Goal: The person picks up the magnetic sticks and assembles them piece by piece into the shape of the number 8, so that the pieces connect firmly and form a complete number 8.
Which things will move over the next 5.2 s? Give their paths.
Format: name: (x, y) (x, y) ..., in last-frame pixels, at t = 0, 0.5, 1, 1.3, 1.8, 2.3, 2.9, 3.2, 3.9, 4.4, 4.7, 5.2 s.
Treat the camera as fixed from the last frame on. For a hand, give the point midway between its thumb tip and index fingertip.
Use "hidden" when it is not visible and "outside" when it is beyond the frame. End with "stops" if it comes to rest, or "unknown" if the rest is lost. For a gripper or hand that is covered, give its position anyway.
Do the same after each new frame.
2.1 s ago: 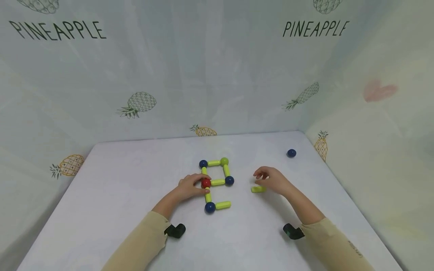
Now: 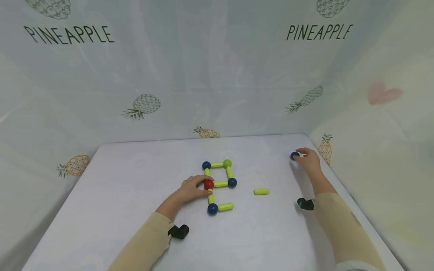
dark blue magnetic ball: (295, 156) (295, 155) (294, 156) (294, 155) (288, 154) (279, 154) (271, 162) (268, 165) (259, 179) (251, 186) (246, 192) (241, 199)
right hand: (300, 154) (299, 154) (299, 155) (298, 154) (292, 153) (282, 153) (274, 161) (270, 165) (260, 180) (252, 189) (247, 195) (241, 202)

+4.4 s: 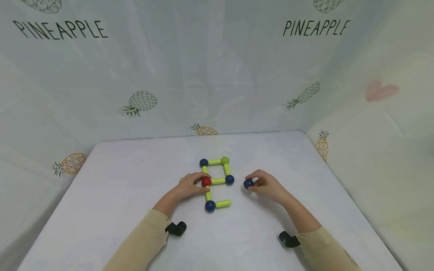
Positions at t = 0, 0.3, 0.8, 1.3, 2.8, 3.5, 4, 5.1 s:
dark blue magnetic ball: (248, 184) (243, 190) (238, 196) (237, 199) stops
lime green magnetic stick: (258, 189) (258, 189) (258, 189) (258, 189) (258, 189) (257, 187) (257, 186) (242, 183)
right hand: (249, 186) (243, 192) (238, 199) (238, 202) (251, 192) (255, 191) (256, 191) (241, 182)

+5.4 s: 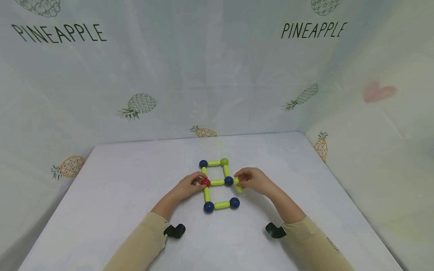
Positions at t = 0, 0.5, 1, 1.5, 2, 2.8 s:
lime green magnetic stick: (238, 185) (232, 184) (231, 186) (231, 188) stops

